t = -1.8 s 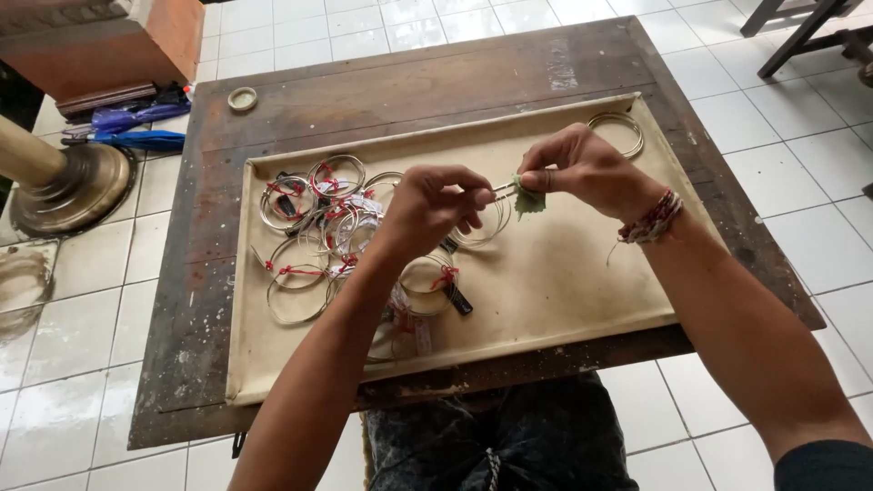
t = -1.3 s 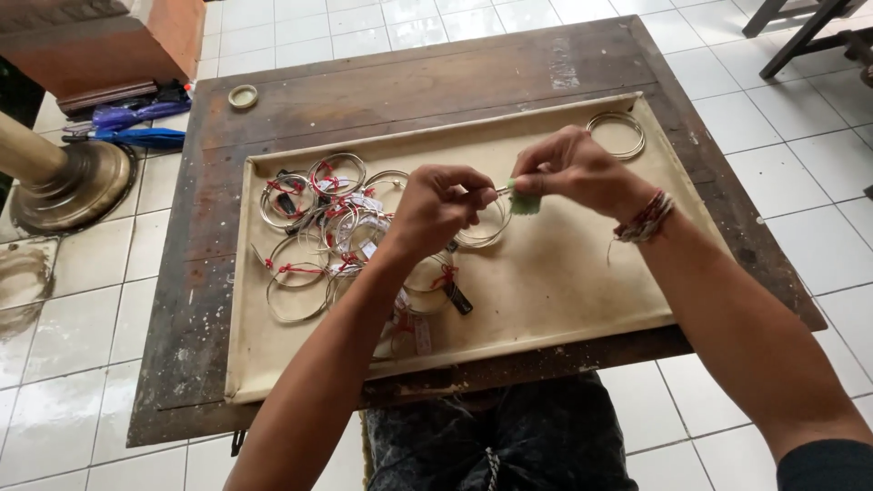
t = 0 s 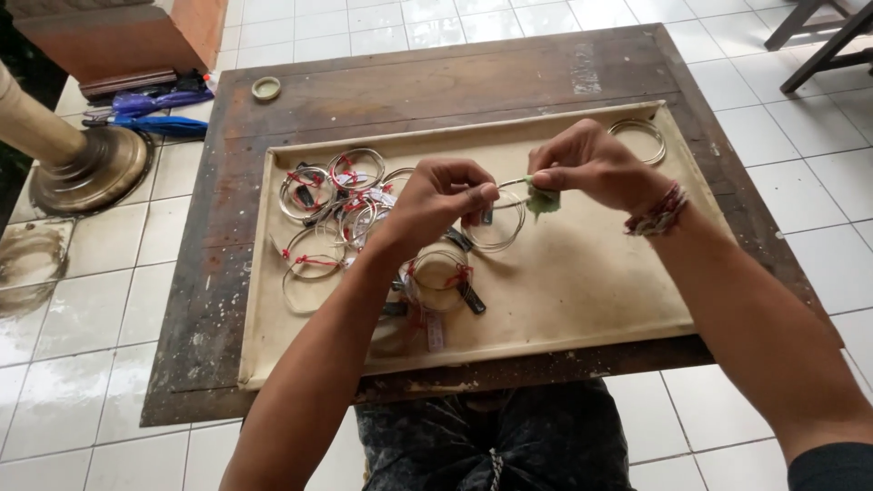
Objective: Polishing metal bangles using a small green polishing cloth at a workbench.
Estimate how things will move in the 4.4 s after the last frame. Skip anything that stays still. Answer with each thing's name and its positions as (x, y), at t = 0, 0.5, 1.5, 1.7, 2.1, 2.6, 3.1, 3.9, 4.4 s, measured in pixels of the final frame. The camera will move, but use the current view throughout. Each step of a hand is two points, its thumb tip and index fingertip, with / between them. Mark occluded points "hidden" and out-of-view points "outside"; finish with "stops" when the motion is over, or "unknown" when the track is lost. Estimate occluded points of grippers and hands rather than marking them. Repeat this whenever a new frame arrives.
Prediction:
small green polishing cloth: (542, 198) (535, 201) (524, 205) (535, 193) (531, 195) (528, 195) (515, 199) (532, 198) (535, 192)
right hand: (523, 186)/(529, 196) (518, 188)/(522, 199) (506, 192)/(509, 202) (519, 182)/(524, 194) (518, 186)/(523, 195) (513, 187)/(516, 194) (512, 186)/(510, 191) (518, 193)/(518, 194) (524, 185)/(527, 194)

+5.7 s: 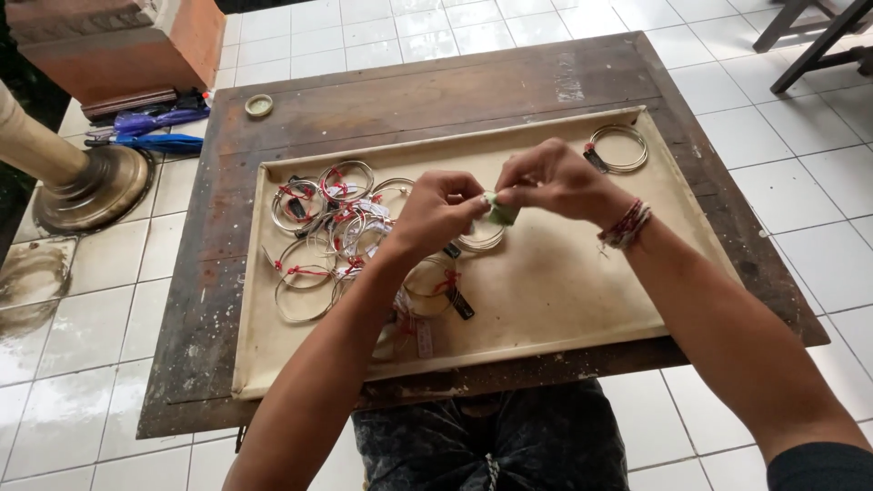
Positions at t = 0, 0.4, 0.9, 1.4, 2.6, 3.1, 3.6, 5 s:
small green polishing cloth: (502, 210) (519, 200) (524, 193) (506, 199) (514, 201) (520, 198) (510, 206) (509, 204)
right hand: (493, 206)/(489, 209) (507, 194)/(511, 201) (512, 186)/(513, 196) (494, 196)/(496, 201) (503, 197)/(502, 204) (510, 188)/(513, 198) (498, 199)/(500, 206) (500, 193)/(499, 201)

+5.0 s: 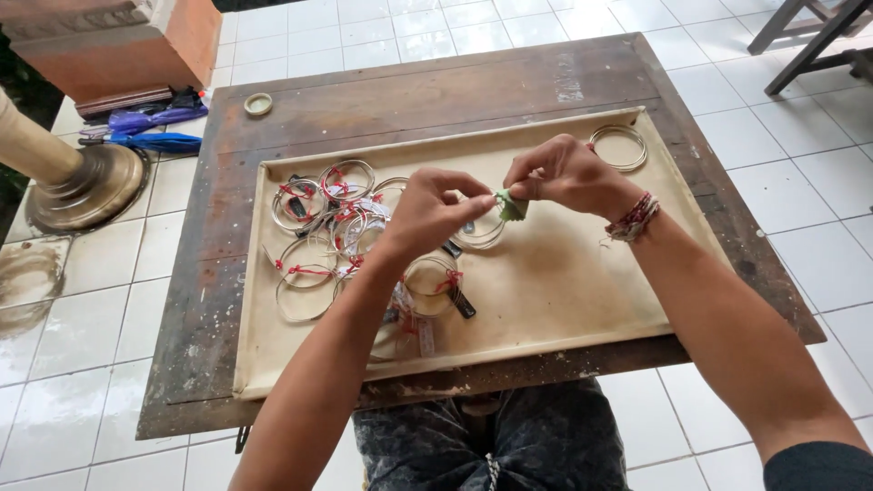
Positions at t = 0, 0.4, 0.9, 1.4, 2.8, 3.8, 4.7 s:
left hand: (489, 204)/(496, 197) (480, 200)/(486, 197) (479, 199)/(483, 199) (476, 193)/(473, 197) (482, 191)/(485, 192) (491, 194)/(495, 194) (478, 189)/(481, 195)

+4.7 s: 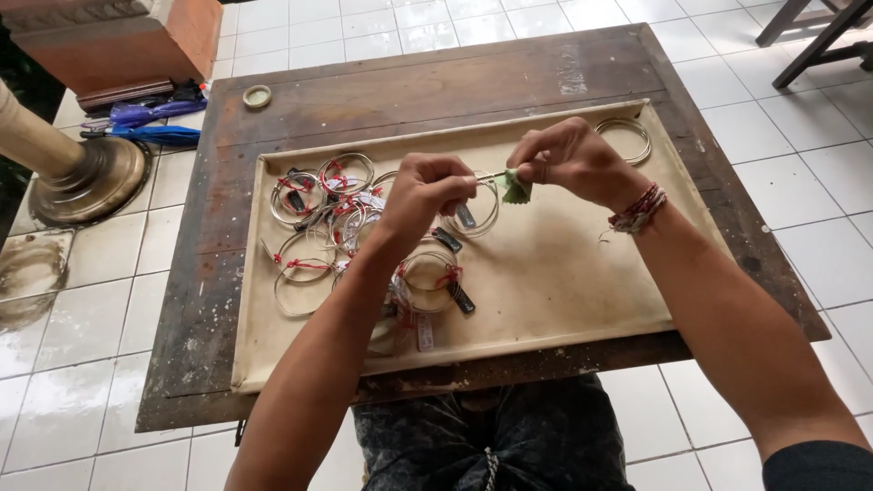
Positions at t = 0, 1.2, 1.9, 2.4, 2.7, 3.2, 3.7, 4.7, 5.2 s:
small green polishing cloth: (516, 188) (519, 187) (518, 188) (517, 189) (515, 191) (514, 188) (520, 186) (508, 193) (497, 205)
right hand: (504, 178)/(504, 184) (508, 178)/(508, 183) (505, 180)/(507, 184) (506, 181)/(506, 189) (505, 180)/(503, 184) (505, 177)/(504, 182) (510, 176)/(510, 184) (497, 189)/(497, 191) (488, 200)/(484, 199)

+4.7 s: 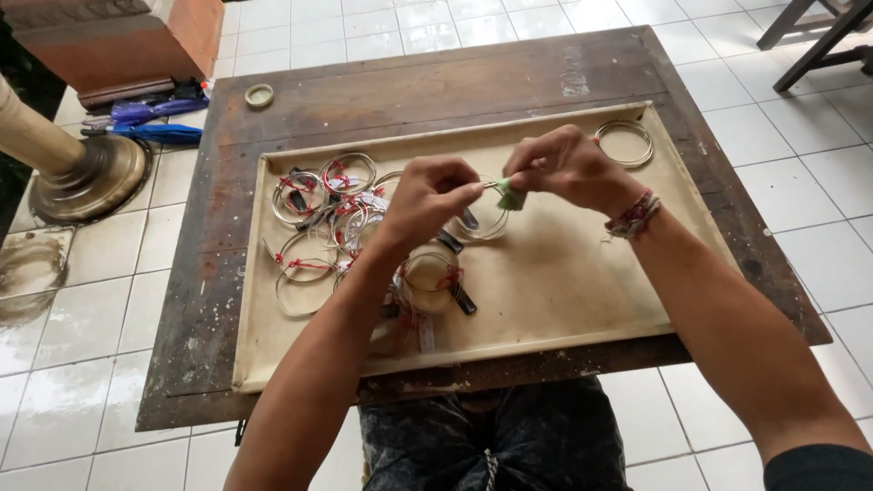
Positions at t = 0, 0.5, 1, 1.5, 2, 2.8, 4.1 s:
small green polishing cloth: (510, 195) (500, 207) (510, 191) (509, 195) (502, 208) (502, 196) (488, 155)
right hand: (499, 191)/(499, 193) (490, 202)/(487, 201) (501, 178)/(496, 185) (496, 190)/(492, 191) (488, 205)/(486, 204) (491, 189)/(493, 193) (495, 149)/(501, 145)

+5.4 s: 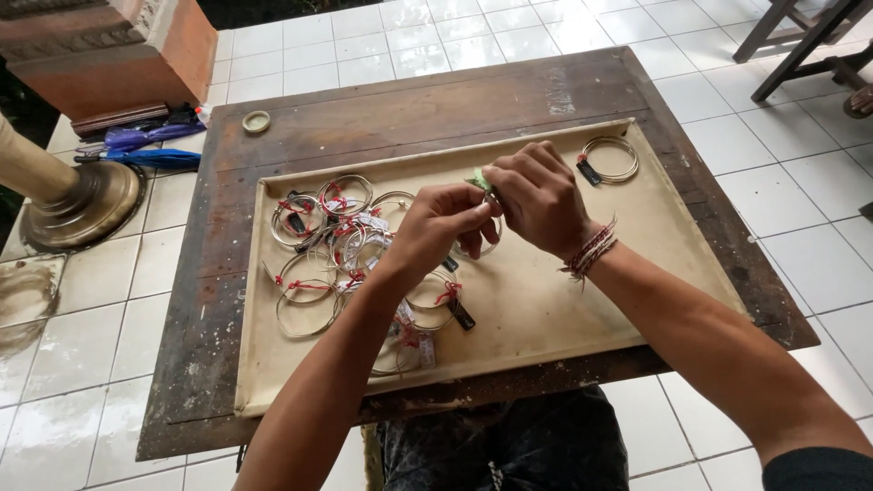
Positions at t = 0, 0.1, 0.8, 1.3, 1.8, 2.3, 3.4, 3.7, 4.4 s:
left hand: (493, 210)/(500, 214) (496, 215)/(500, 217) (478, 195)/(494, 190) (496, 194)/(503, 190) (487, 202)/(498, 206) (491, 195)/(503, 196) (486, 201)/(496, 200) (483, 197)/(495, 201) (486, 184)/(499, 189)
right hand: (481, 185)/(485, 177) (495, 164)/(492, 166) (489, 175)/(486, 179) (493, 173)/(494, 173) (487, 175)/(481, 178) (492, 174)/(487, 175) (499, 176)/(499, 168) (499, 175)/(494, 177) (499, 166)/(491, 169)

